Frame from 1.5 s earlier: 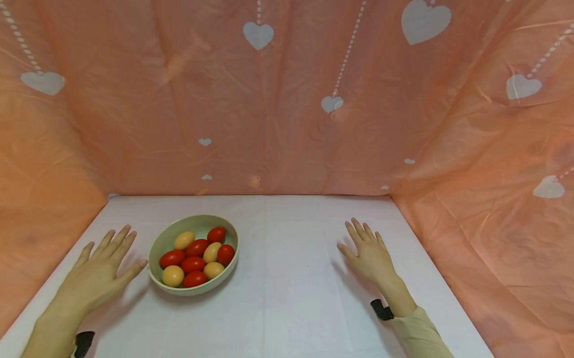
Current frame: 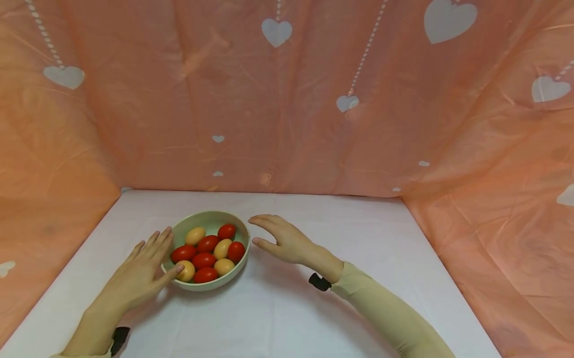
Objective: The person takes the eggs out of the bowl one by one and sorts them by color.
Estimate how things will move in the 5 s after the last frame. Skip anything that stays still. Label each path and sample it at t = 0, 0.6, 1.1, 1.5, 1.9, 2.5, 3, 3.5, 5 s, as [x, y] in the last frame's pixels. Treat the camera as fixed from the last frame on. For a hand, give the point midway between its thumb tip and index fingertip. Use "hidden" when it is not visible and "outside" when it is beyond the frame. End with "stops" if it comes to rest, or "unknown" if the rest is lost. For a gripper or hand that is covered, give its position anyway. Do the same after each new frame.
red egg: [236, 252] [236, 252] [234, 252] [234, 253] [234, 252] [232, 249] [246, 235] [273, 233] [284, 241]
right hand: [248, 232] [229, 248] [228, 253] [227, 254] [227, 253] [225, 247] [240, 231] [267, 226] [277, 241]

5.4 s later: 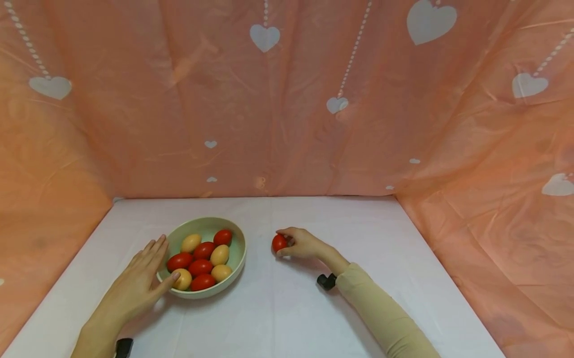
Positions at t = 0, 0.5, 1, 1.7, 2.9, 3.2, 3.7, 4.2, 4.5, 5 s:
right hand: [273, 244] [274, 243] [272, 239] [233, 226] [218, 240] [217, 243] [218, 243] [221, 243] [221, 243] [224, 238]

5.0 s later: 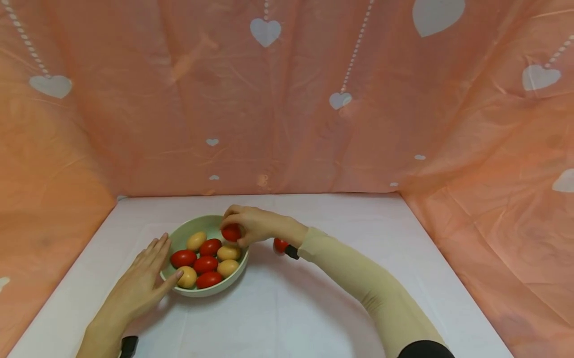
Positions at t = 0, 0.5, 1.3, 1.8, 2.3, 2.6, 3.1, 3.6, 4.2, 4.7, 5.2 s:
red egg: [231, 232] [246, 224] [294, 220] [298, 237] [298, 241] [298, 241] [297, 242] [297, 241] [297, 236] stops
right hand: [226, 237] [241, 227] [288, 223] [293, 239] [293, 243] [292, 244] [292, 243] [291, 241] [272, 229] [240, 232] [218, 239]

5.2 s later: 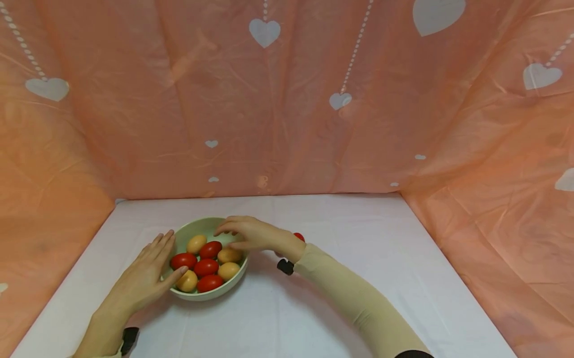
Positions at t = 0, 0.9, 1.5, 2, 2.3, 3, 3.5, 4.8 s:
red egg: [211, 250] [211, 250] [208, 251] [208, 251] [208, 250] [221, 239] [238, 235] [302, 227]
right hand: [218, 241] [205, 249] [204, 253] [204, 253] [204, 252] [214, 241] [233, 237] [296, 227]

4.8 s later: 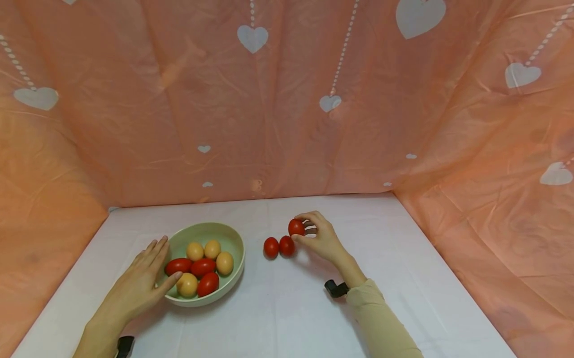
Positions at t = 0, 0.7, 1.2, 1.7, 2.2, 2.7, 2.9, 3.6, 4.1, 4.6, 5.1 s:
red egg: [296, 229] [298, 244] stops
left hand: [172, 258] [171, 259] [172, 258] [172, 259] [171, 259] [171, 259] [171, 258] [167, 261] [162, 270] stops
right hand: [290, 229] [291, 243] [289, 244] [289, 244] [286, 234] [261, 230] [248, 232] [203, 250] [194, 263] [194, 269] [193, 271]

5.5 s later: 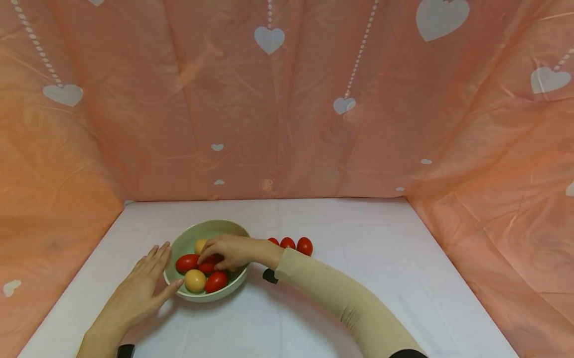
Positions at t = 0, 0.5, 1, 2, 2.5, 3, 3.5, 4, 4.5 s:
red egg: [208, 266] [210, 256] [219, 244] [273, 224] [303, 222] [322, 229] [322, 241] [320, 246] [320, 246]
right hand: [203, 267] [205, 258] [214, 246] [268, 225] [298, 221] [317, 225] [317, 237] stops

